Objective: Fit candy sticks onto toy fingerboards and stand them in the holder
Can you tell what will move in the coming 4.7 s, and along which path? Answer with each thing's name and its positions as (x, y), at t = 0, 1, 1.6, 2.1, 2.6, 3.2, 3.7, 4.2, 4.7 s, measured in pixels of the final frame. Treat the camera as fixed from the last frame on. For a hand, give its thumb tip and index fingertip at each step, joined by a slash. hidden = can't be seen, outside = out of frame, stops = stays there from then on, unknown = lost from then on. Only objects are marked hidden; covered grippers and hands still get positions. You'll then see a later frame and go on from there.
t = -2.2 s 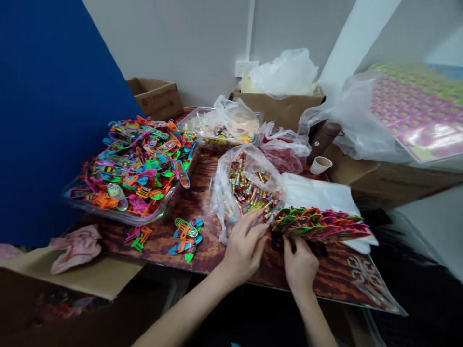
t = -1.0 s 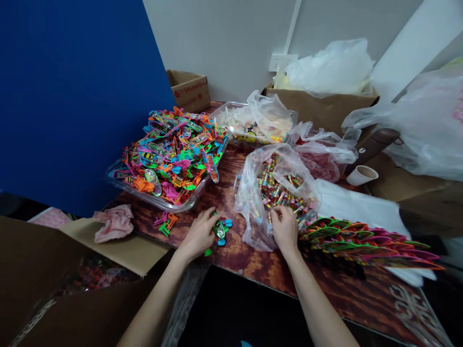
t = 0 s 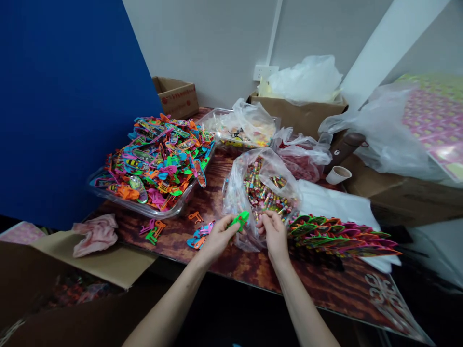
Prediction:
green toy fingerboard: (239, 221) (240, 226) (243, 223) (242, 222) (245, 220) (250, 220) (265, 220) (272, 223) (316, 253)
candy stick with pink cap: (261, 227) (260, 232) (262, 236) (265, 248) (261, 243) (261, 244) (267, 245) (269, 248) hidden
left hand: (243, 224)/(242, 227) (252, 232)/(253, 235) (254, 229)/(250, 237) (249, 224)/(248, 232) (258, 229)/(251, 238) (262, 232)/(254, 240) (274, 234)/(262, 241) (275, 240)/(266, 247) (281, 247)/(282, 229)
right hand: (264, 214)/(260, 215) (258, 230)/(258, 228) (264, 238)/(257, 234) (263, 248)/(255, 238) (262, 243)/(257, 249) (266, 245)/(259, 257) (269, 253)/(262, 259) (271, 255)/(265, 260) (299, 253)/(294, 248)

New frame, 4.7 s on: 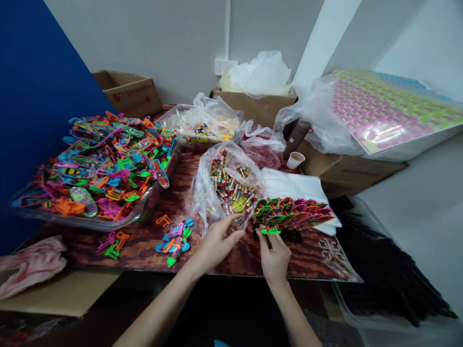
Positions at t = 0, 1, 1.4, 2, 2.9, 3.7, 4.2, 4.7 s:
green toy fingerboard: (269, 231) (262, 217) (264, 218) (262, 218) hidden hidden hidden hidden
blue fingerboard with orange graphic: hidden hidden hidden hidden hidden (210, 212) (208, 219) (200, 224)
left hand: (243, 232)/(244, 216) (261, 217)/(259, 218) (262, 218)/(259, 224) (254, 226)/(256, 214) (186, 229)/(186, 220) (203, 221)/(195, 209) (192, 221)/(193, 213) (146, 242)/(146, 231)
right hand: (261, 234)/(258, 231) (259, 227)/(258, 227) (260, 227)/(258, 229) (259, 229)/(258, 227) (226, 214)/(227, 212) (224, 218)/(228, 224) (221, 226)/(226, 233) (214, 229)/(220, 237)

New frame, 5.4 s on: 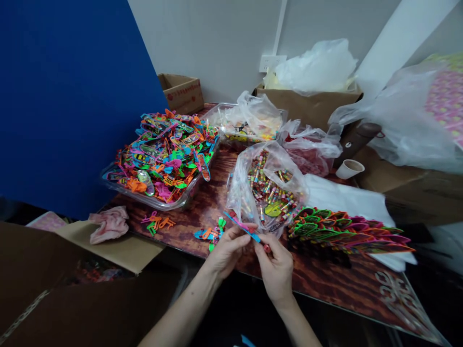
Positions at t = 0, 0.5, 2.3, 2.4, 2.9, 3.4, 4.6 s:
blue fingerboard with orange graphic: (242, 227) (233, 216) (266, 217) (267, 217) (285, 222) (426, 275) (395, 266)
candy stick with red cap: (266, 249) (256, 235) (272, 245) (272, 246) (284, 251) hidden hidden
left hand: (251, 238)/(254, 226) (244, 217)/(239, 234) (278, 232)/(260, 247) (280, 233)/(262, 248) (297, 243)/(281, 254) (299, 274)/(303, 259) (307, 285)/(310, 260)
right hand: (256, 244)/(251, 242) (256, 240)/(250, 235) (276, 252)/(268, 255) (278, 254)/(269, 253) (286, 257)/(279, 255) (368, 263)/(362, 265) (360, 261)/(356, 265)

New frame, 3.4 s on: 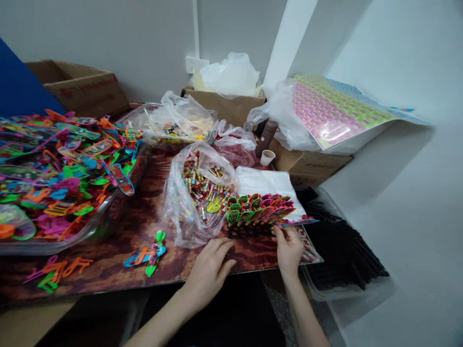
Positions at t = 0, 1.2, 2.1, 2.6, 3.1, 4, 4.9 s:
blue fingerboard with orange graphic: (300, 222) (287, 221) (282, 217) (284, 220) (285, 222) (280, 228) (280, 228)
blue fingerboard with pink graphic: (143, 256) (143, 256) (143, 256) (143, 256) (143, 256) (141, 248) (169, 236)
left hand: (232, 257)/(235, 242) (243, 262)/(243, 240) (242, 262)/(242, 239) (242, 268)/(240, 242) (153, 271)/(159, 254) (142, 254)/(146, 255) (179, 234)/(183, 243)
right hand: (278, 226)/(276, 228) (274, 226)/(274, 230) (272, 225)/(274, 227) (271, 224)/(275, 227) (269, 225)/(275, 228) (207, 214)/(202, 215) (190, 230)/(193, 232)

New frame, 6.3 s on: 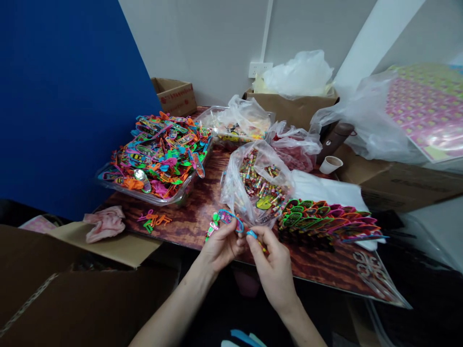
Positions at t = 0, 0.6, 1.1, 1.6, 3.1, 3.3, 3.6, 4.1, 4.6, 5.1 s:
blue fingerboard with pink graphic: (231, 221) (244, 232) (236, 224) (232, 218) (240, 205) (245, 204) (253, 204) (267, 201) (302, 211) (304, 211)
candy stick with blue cap: (258, 241) hidden hidden (252, 235) (259, 234) (261, 231) (267, 234) (276, 232) (304, 246) hidden
left hand: (239, 220)/(245, 230) (239, 230)/(240, 227) (244, 229)/(248, 217) (238, 216)/(244, 216) (253, 210)/(250, 218) (259, 213)/(255, 221) (268, 215)/(262, 224) (282, 213)/(272, 225) (319, 227)/(302, 238) (317, 228)/(303, 238)
right hand: (252, 237)/(249, 234) (240, 235)/(243, 227) (252, 234)/(249, 235) (250, 235)/(248, 237) (256, 236)/(252, 233) (263, 236)/(257, 242) (272, 236)/(264, 245) (278, 235)/(271, 243) (306, 254)/(296, 256) (299, 247)/(291, 247)

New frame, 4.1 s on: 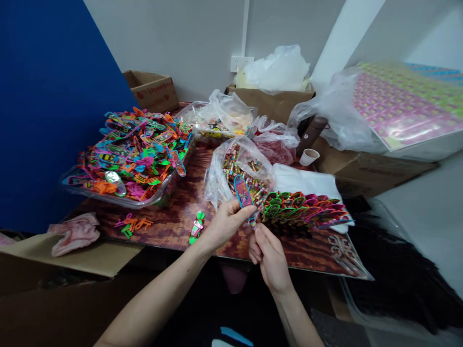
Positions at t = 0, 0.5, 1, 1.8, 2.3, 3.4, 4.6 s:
blue fingerboard with pink graphic: (244, 196) (281, 202) (285, 201) (327, 231) (330, 226) (326, 225) (324, 222)
candy stick with blue cap: (254, 226) (280, 236) hidden hidden hidden hidden hidden
left hand: (257, 207)/(249, 219) (291, 217)/(276, 229) (289, 218)/(278, 228) (271, 256)/(275, 237) (272, 256)/(275, 238) (272, 252)/(274, 239) (267, 256)/(270, 239)
right hand: (256, 229)/(250, 237) (282, 243)/(273, 246) (275, 237)/(269, 238) (306, 229)/(305, 231) (305, 226)/(305, 231) (305, 226)/(305, 231) (304, 226)/(307, 228)

